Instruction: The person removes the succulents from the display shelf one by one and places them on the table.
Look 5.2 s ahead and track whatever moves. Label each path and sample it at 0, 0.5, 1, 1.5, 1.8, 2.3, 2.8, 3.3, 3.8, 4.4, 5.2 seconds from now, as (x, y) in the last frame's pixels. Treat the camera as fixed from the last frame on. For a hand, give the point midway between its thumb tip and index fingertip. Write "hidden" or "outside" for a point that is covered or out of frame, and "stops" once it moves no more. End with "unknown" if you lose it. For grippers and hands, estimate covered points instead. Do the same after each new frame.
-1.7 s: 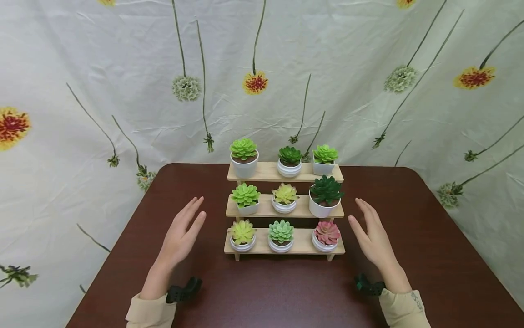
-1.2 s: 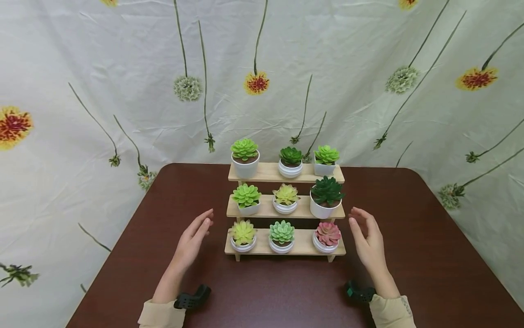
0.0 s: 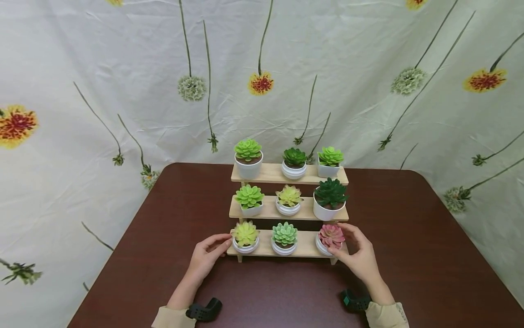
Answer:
pink succulent in white pot: (331, 240) (330, 239) (341, 235) (352, 231) (360, 229) (362, 227) (359, 226) (355, 223) (353, 218) (352, 209) (353, 209)
right hand: (322, 237) (319, 238) (330, 234) (342, 230) (349, 229) (351, 226) (347, 225) (342, 222) (340, 216) (338, 210) (345, 205)

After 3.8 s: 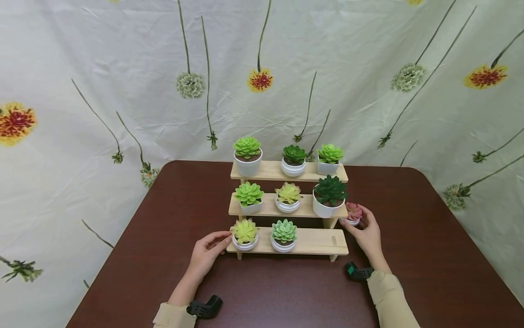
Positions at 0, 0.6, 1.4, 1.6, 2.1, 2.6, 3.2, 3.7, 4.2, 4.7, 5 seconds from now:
right hand: (339, 213) (337, 207) (344, 202) (346, 197) (347, 195) (335, 202) (298, 221) (282, 231) (277, 233) (273, 234) (272, 234)

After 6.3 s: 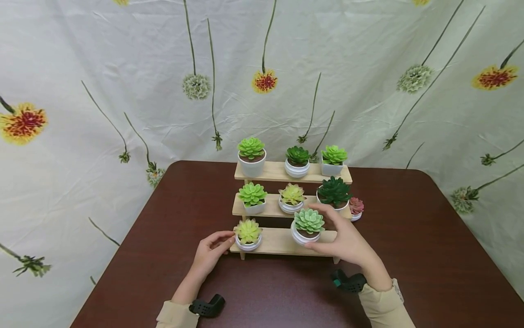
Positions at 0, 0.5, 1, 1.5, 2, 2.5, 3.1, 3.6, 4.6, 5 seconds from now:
mint green succulent in white pot: (308, 226) (331, 218) (354, 211) (370, 207) (378, 208) (377, 212) (368, 219) (361, 222) stops
right hand: (296, 224) (320, 215) (343, 210) (360, 206) (367, 206) (363, 211) (355, 219) (347, 222) stops

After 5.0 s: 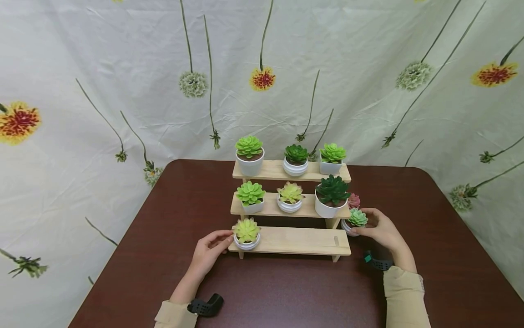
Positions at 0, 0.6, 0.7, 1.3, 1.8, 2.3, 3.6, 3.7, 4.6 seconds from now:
right hand: (345, 218) (356, 204) (358, 203) (358, 201) (342, 205) (319, 213) (265, 230) (261, 232) (240, 232)

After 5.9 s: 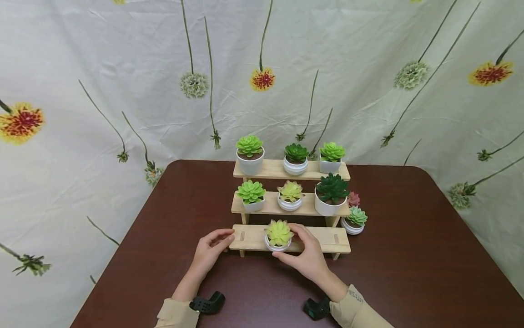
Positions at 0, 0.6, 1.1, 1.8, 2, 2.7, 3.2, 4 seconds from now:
yellow-green succulent in white pot: (279, 236) (298, 237) (317, 236) (354, 235) (360, 236) (364, 238) (363, 240) (360, 239)
right hand: (268, 239) (287, 239) (306, 239) (340, 238) (347, 238) (354, 239) stops

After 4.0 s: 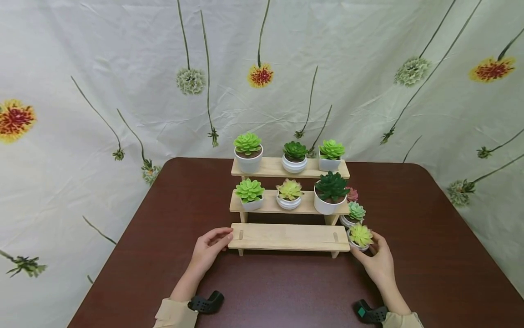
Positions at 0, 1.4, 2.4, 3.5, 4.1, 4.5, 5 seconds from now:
large dark green succulent in white pot: (330, 192) (330, 192) (330, 193) (360, 188) (378, 187) (383, 190) (382, 196)
right hand: (350, 239) (348, 208) (323, 193) (353, 191) (369, 190) (373, 191) (372, 196)

